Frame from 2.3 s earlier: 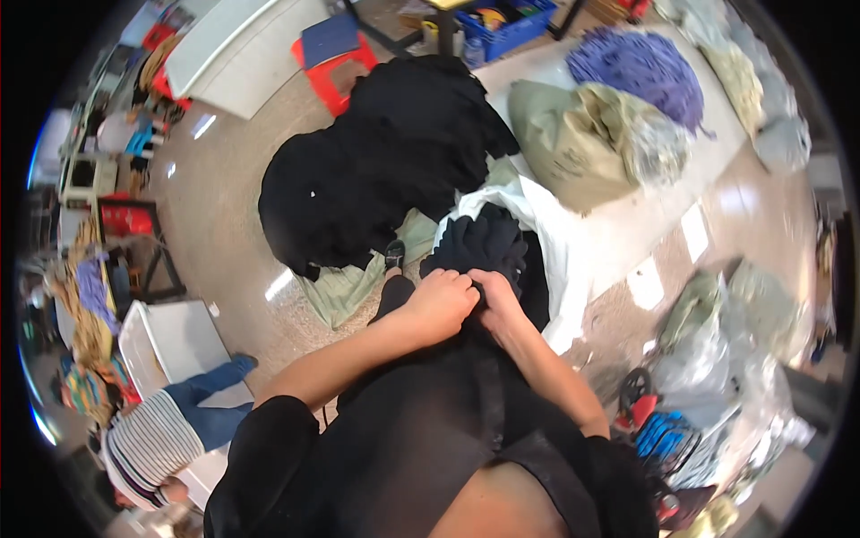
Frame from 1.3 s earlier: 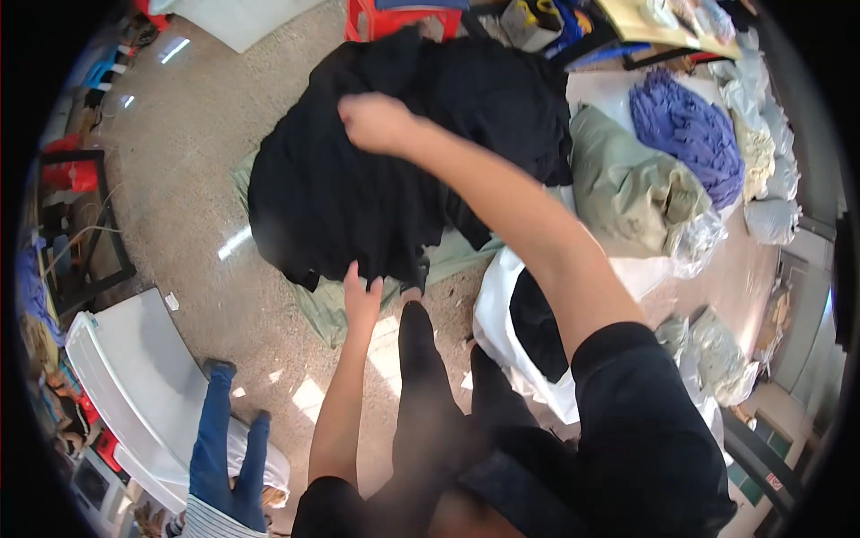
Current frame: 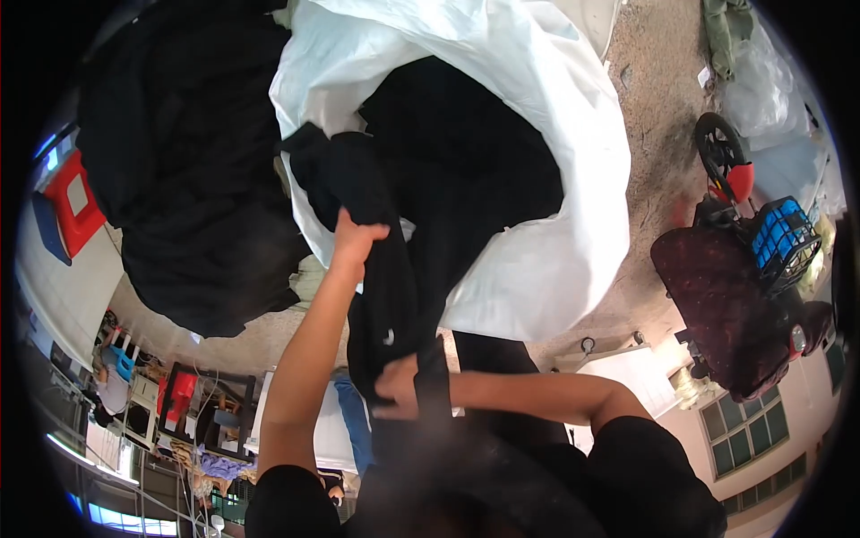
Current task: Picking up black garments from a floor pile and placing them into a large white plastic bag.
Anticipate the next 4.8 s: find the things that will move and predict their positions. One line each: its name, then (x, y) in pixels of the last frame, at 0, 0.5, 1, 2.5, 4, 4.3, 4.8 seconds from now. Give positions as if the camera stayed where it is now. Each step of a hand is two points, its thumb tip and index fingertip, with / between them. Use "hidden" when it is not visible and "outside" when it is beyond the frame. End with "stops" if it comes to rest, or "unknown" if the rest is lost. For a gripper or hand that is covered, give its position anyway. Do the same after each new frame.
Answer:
large white plastic bag: (524, 121) (524, 121) (524, 121) (524, 121) (524, 121) (443, 215) (532, 222)
bundle of black garments: (383, 249) (355, 308) (332, 310) (142, 336) hidden hidden hidden
left hand: (382, 225)/(365, 208) (329, 399)/(339, 357) (303, 408)/(310, 385) (186, 356)/(186, 349) (517, 129)/(506, 140) (532, 36)/(517, 7) (551, 91)/(560, 88)
right hand: (383, 407)/(393, 393) (425, 306)/(422, 302) (361, 299)/(345, 305) (90, 347)/(79, 332) (548, 163)/(549, 153) (610, 74)/(606, 58) (560, 95)/(583, 67)

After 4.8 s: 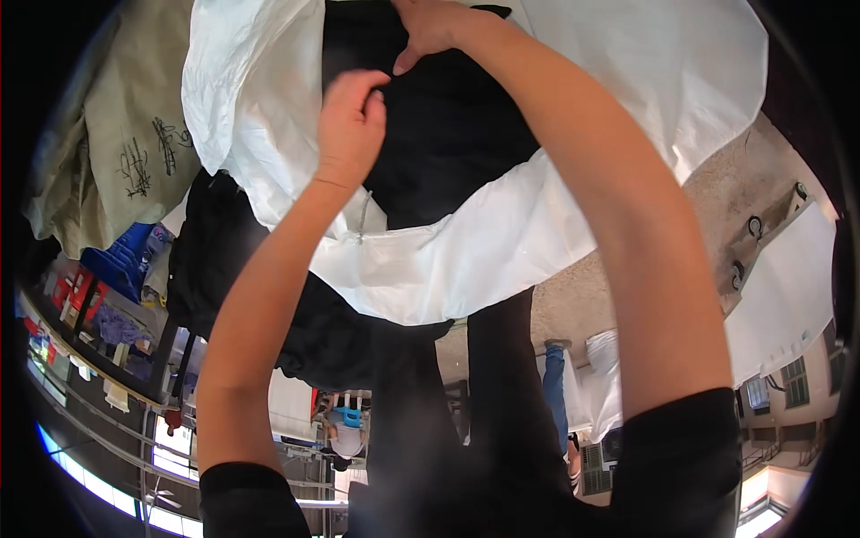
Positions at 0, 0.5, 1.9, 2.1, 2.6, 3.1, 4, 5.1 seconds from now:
bundle of black garments: (437, 134) (437, 134) (375, 181) (367, 198) (382, 173) (378, 191) (371, 197) (384, 176)
left hand: (379, 95)/(383, 79) (360, 153)/(357, 148) (355, 243)/(350, 240) (353, 290)/(361, 279) (341, 254)/(347, 240) (318, 276)/(343, 251) (353, 258)/(356, 247) (354, 282)/(350, 254)
right hand: (401, 75)/(397, 2) (399, 146)/(415, 118) (381, 276)/(375, 277) (388, 325)/(383, 330) (380, 271)/(357, 262) (400, 131)/(382, 113) (362, 182)/(353, 172) (433, 240)/(448, 226)

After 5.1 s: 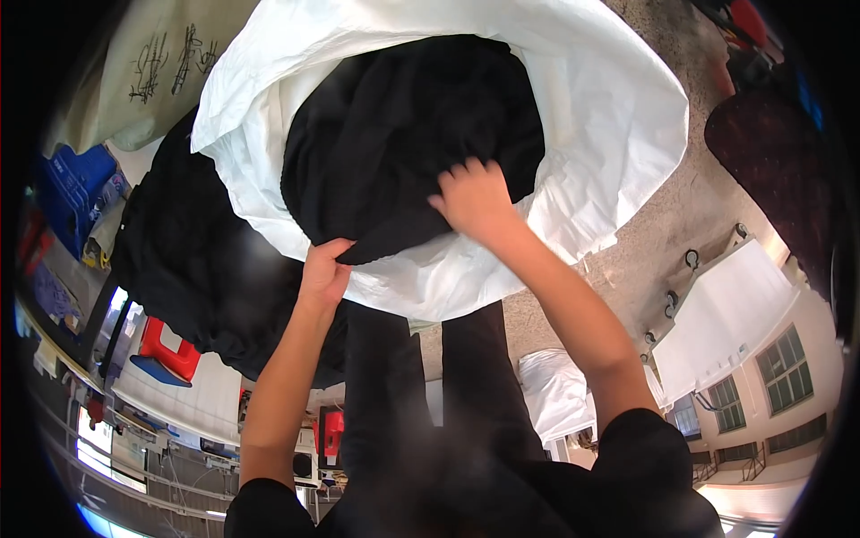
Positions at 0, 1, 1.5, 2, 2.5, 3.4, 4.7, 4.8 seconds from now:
large white plastic bag: (443, 262) (423, 121) (472, 225) (522, 184) stops
bundle of black garments: (410, 141) (394, 208) (389, 150) (409, 126) (412, 124) (433, 114) (228, 66) hidden
left hand: (352, 239)/(349, 213) (343, 249)/(346, 224) (356, 238)/(356, 211) (359, 216)/(361, 201) (325, 209)/(349, 195) (399, 269)/(388, 235) outside outside
right hand: (439, 210)/(453, 200) (466, 149)/(478, 89) (432, 30)/outside (361, 167)/(386, 146) (421, 196)/(402, 173) (353, 223)/(370, 185) unknown

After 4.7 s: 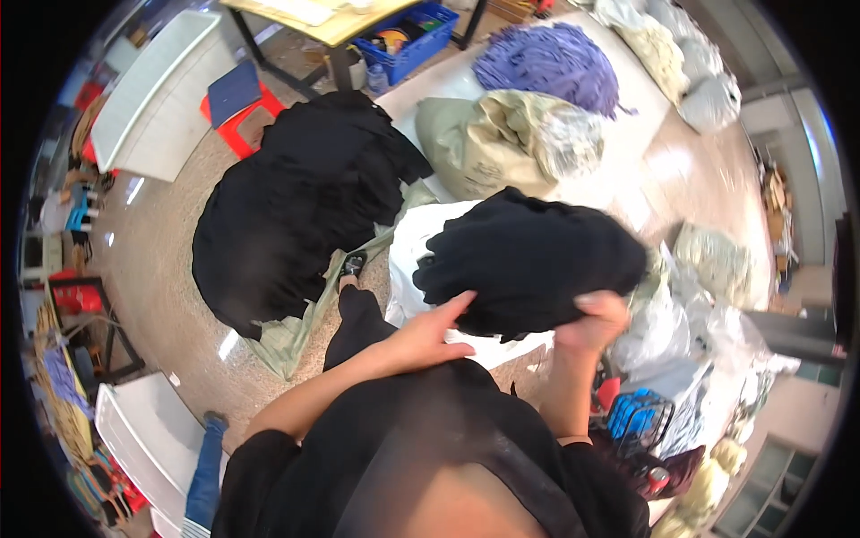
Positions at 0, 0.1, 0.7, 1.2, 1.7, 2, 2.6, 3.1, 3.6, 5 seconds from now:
bundle of black garments: (531, 262) (559, 237) (404, 170) (326, 166) (329, 166) (329, 166) hidden hidden hidden hidden
bundle of black garments: hidden hidden hidden hidden (461, 285) (461, 285) (457, 311) (422, 309) (416, 295) (317, 130)
left hand: (468, 351)/(470, 292) (483, 343)/(480, 259) (356, 173)/(353, 165) (250, 146)/(248, 139) (316, 297)/(319, 290) (404, 279)/(412, 274) (429, 300)/(419, 301) (392, 290)/(398, 296) (374, 285)/(379, 291) (235, 155)/(229, 161)
right hand: (597, 302)/(601, 242) (679, 258)/(675, 214) (352, 106)/(376, 83) (262, 84)/(274, 77) (391, 302)/(392, 306) (463, 301)/(481, 295) (439, 350)/(445, 343) (392, 323)/(398, 318) (445, 309)/(436, 300) (280, 92)/(287, 89)

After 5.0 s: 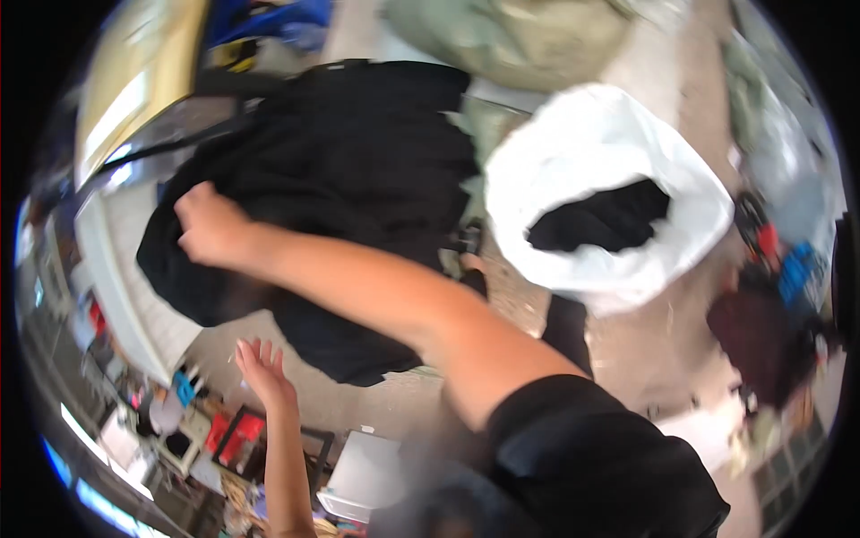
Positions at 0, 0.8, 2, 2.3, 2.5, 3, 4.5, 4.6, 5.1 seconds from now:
bundle of black garments: (602, 219) (602, 219) (578, 249) (561, 232) (567, 241) (554, 246) (560, 291) (552, 290) (524, 275)
left hand: (242, 352)/(243, 343) (550, 232)/(551, 226) (554, 259)/(538, 253) (506, 260)/(508, 250) (541, 239)/(532, 229) (529, 300)/(531, 287) (532, 370)/(524, 366) (522, 366)/(516, 362) (502, 330)/(498, 314)
right hand: (185, 250)/(186, 233) (614, 187)/(629, 176) (553, 287)/(551, 264) (564, 244)/(561, 240) (602, 248)/(606, 238) (590, 252)/(588, 248) (547, 399)/(543, 387) (542, 386)/(533, 378) (526, 344)/(525, 326)

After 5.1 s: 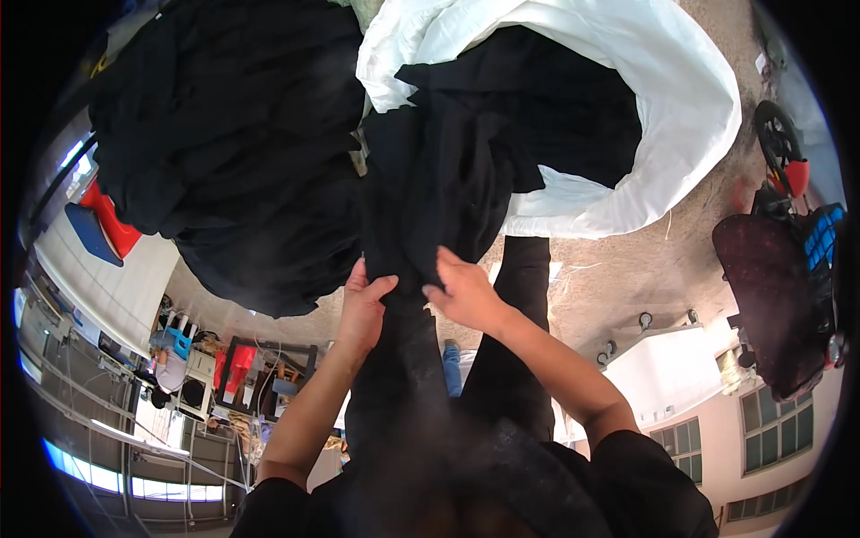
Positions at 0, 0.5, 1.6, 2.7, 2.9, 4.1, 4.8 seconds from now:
large white plastic bag: (652, 134) (652, 134) (652, 134) (612, 200) (580, 172) (617, 175) (617, 175)
bundle of black garments: (430, 188) (423, 188) (375, 213) (400, 223) (383, 230) (401, 189) (454, 135)
left hand: (388, 276)/(386, 251) (333, 289)/(345, 257) (328, 325)/(343, 309) (359, 301)/(378, 278) (342, 309)/(359, 286) (401, 264)/(399, 244) (410, 193)/(421, 178)
right hand: (431, 291)/(432, 264) (414, 248)/(406, 229) (567, 178)/(574, 161) (640, 122)/(634, 123) (679, 62)/(664, 63) (540, 116)/(542, 116) (526, 184)/(527, 157)

